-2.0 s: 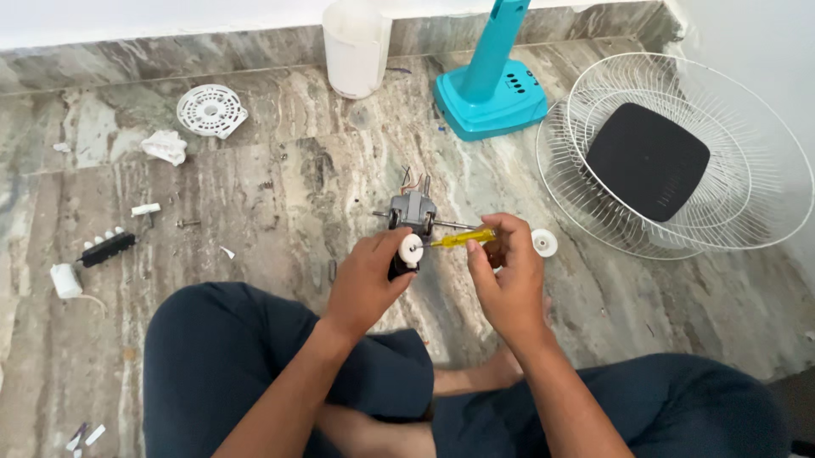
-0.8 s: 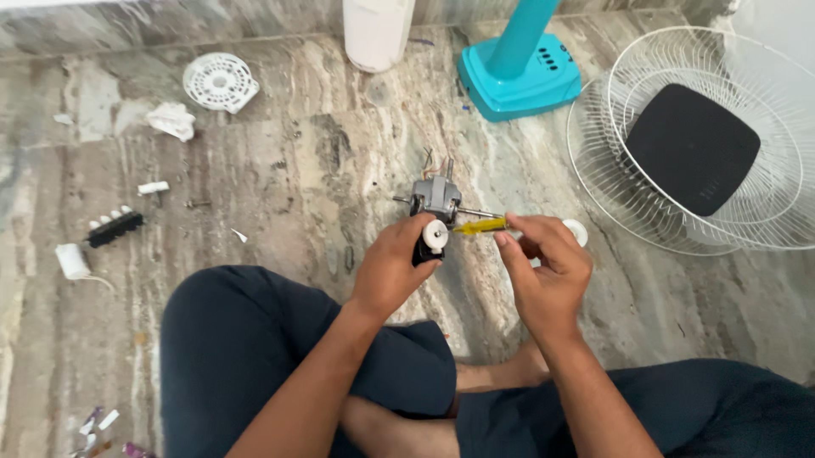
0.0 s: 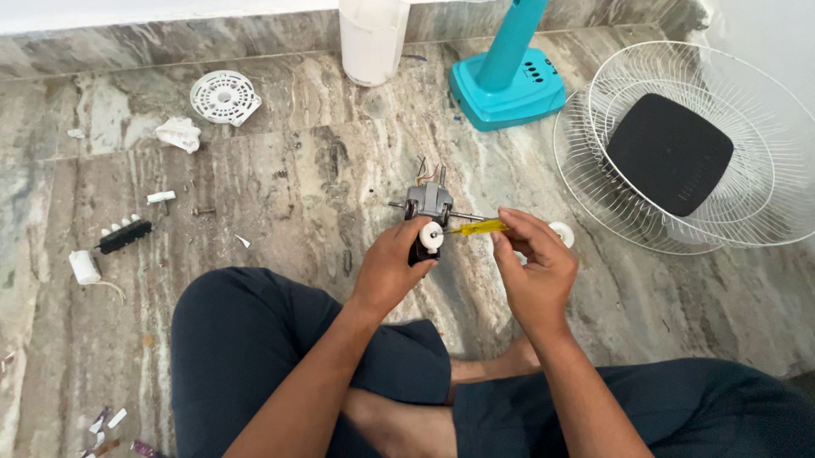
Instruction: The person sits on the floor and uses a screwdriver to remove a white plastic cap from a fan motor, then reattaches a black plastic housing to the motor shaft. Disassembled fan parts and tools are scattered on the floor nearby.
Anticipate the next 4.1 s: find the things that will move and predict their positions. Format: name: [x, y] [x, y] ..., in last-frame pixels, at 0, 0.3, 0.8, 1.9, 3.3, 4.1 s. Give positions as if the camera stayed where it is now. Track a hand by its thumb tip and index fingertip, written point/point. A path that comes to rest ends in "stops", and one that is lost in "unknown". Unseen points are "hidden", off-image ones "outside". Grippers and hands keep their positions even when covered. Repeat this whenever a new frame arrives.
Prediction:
yellow-handled screwdriver: [476, 228] [479, 228] [483, 229] [478, 230] [508, 273] hidden
right hand: [496, 235]/[502, 215] [502, 229]/[510, 214] [508, 229]/[514, 211] [500, 233]/[504, 211] [519, 236]/[521, 228] [454, 292]/[455, 285]

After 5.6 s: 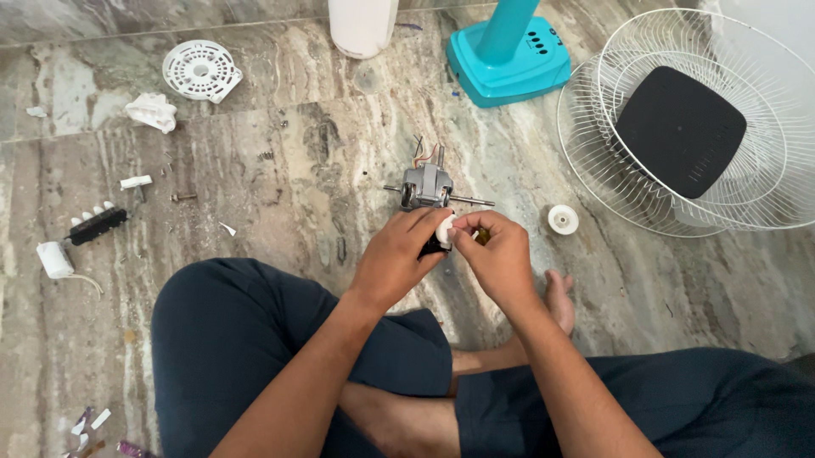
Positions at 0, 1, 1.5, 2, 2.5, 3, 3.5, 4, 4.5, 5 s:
yellow-handled screwdriver: [483, 235] [496, 233] [496, 256] [498, 258] [493, 248] [485, 236] stops
black plastic gear housing: [433, 243] [434, 227] [435, 226] [434, 224] [436, 225] [436, 229] [435, 230] [433, 231] [439, 237] [431, 234]
round white plastic cap: [446, 229] [466, 216] [480, 210] [484, 206] [465, 214] [457, 223] [453, 223] [451, 222] [456, 224] [449, 217]
left hand: [441, 257]/[448, 211] [444, 249]/[436, 203] [445, 249]/[436, 210] [444, 248]/[434, 208] [447, 248]/[433, 191] [444, 251]/[439, 190] [445, 252]/[443, 190] [442, 252]/[442, 194] [447, 254]/[450, 203] [446, 252]/[435, 190]
right hand: [453, 233]/[457, 229] [460, 234]/[472, 202] [497, 209]/[481, 209] [502, 207]/[486, 205] [460, 236]/[466, 199] [447, 241]/[460, 211] [445, 243]/[461, 215] [444, 241]/[461, 212] [443, 233]/[472, 230] [453, 233]/[457, 201]

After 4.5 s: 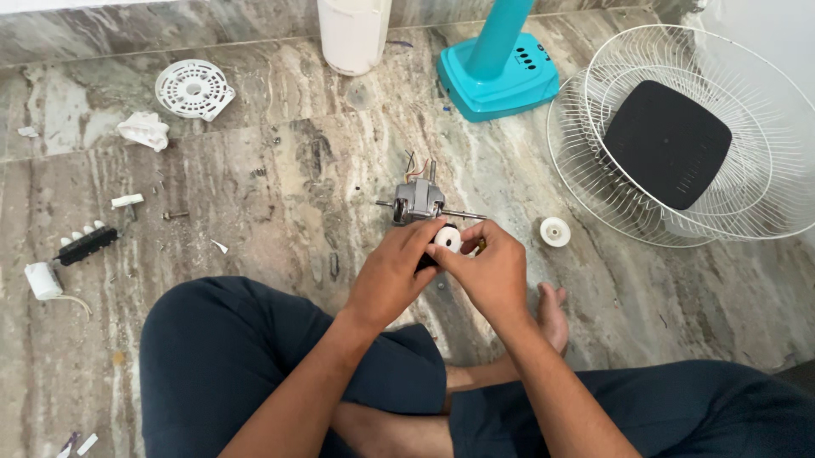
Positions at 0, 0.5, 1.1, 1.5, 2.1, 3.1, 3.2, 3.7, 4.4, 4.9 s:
yellow-handled screwdriver: [476, 246] [478, 248] hidden hidden [460, 278] [493, 257] [489, 248] [485, 272] [484, 274] [469, 289]
round white plastic cap: [447, 240] [439, 234] [450, 247] [447, 246] [430, 230] [441, 239] stops
left hand: [439, 270]/[440, 220] [438, 268]/[425, 208] [447, 289]/[441, 221] [445, 285]/[441, 230] [432, 264]/[422, 214] [438, 272]/[435, 224] [441, 272]/[438, 225] [440, 271]/[438, 223] [437, 269]/[433, 224] [442, 264]/[435, 221]
right hand: [435, 249]/[463, 246] [444, 249]/[448, 217] [438, 254]/[460, 243] [443, 251]/[464, 240] [450, 292]/[450, 279] [457, 241]/[462, 236] [451, 240]/[458, 239] [455, 245]/[450, 241] stops

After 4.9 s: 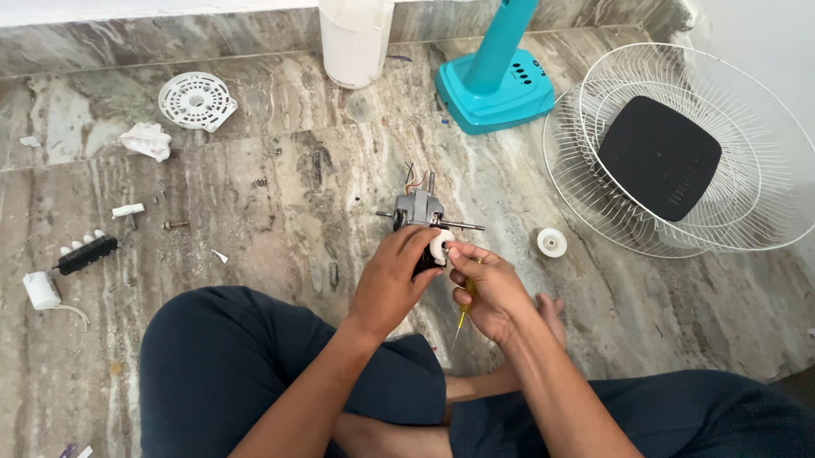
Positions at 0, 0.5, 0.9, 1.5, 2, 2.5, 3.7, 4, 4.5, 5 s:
yellow-handled screwdriver: [466, 298] [454, 303] [458, 307] [473, 263] [487, 263] [488, 250] [473, 238] stops
small metal screw: [447, 246] [446, 244] [447, 246] [443, 242] [437, 236] stops
left hand: [440, 273]/[434, 230] [435, 273]/[431, 230] [438, 275]/[437, 233] [435, 272]/[432, 228] [434, 268]/[424, 225] stops
right hand: [452, 250]/[448, 248] [452, 250]/[448, 246] [453, 246]/[451, 250] [446, 246]/[449, 244] [473, 246]/[476, 225] [507, 223]/[507, 220] [469, 240]/[484, 222] [472, 241]/[478, 208] stops

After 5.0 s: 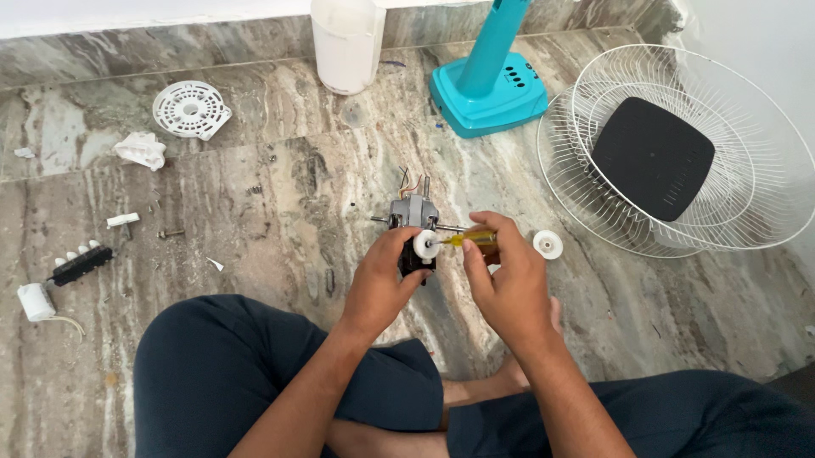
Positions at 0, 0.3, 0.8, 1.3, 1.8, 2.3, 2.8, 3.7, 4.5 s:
right hand: [466, 243]/[476, 216] [476, 238]/[479, 212] [477, 238]/[484, 212] [471, 239]/[481, 212] [467, 243]/[477, 229] [474, 242]/[481, 229] [468, 245]/[478, 223] [467, 249]/[475, 220] [474, 249]/[480, 234]

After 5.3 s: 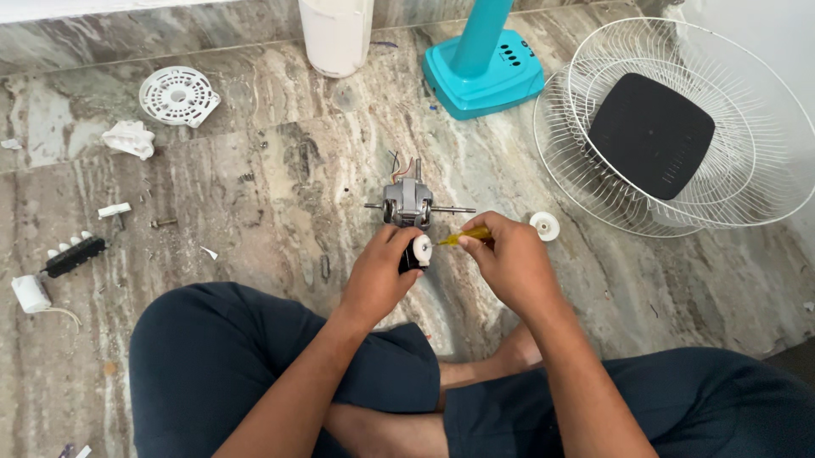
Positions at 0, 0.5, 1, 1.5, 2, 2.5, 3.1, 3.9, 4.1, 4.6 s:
yellow-handled screwdriver: [461, 237] [459, 238] [448, 239] [450, 238] [453, 240] [447, 244] [447, 246] [439, 247] stops
black plastic gear housing: [411, 258] [407, 258] [397, 253] [397, 251] [399, 253] [395, 253] [395, 253] [392, 252] [394, 255] [386, 247]
round white plastic cap: [423, 249] [417, 250] [407, 245] [408, 244] [409, 249] [405, 247] [406, 247] [403, 245] [403, 248] [395, 237]
small metal screw: [425, 248] [420, 249] [409, 244] [410, 243] [412, 247] [408, 245] [409, 245] [406, 244] [406, 248] [398, 237]
left hand: [420, 275]/[419, 237] [414, 268]/[418, 233] [408, 263]/[406, 228] [408, 263]/[406, 228] [409, 265]/[408, 232] [409, 262]/[409, 230] [409, 263]/[410, 231] [405, 260]/[407, 230] [405, 263]/[408, 232] [403, 256]/[392, 212]
right hand: [460, 241]/[468, 230] [465, 244]/[465, 231] [455, 248]/[457, 232] [448, 243]/[460, 230] [451, 248]/[459, 226] [450, 255]/[450, 240] [446, 254]/[450, 240] [444, 258]/[441, 243] [438, 257]/[442, 244] [435, 255]/[452, 247]

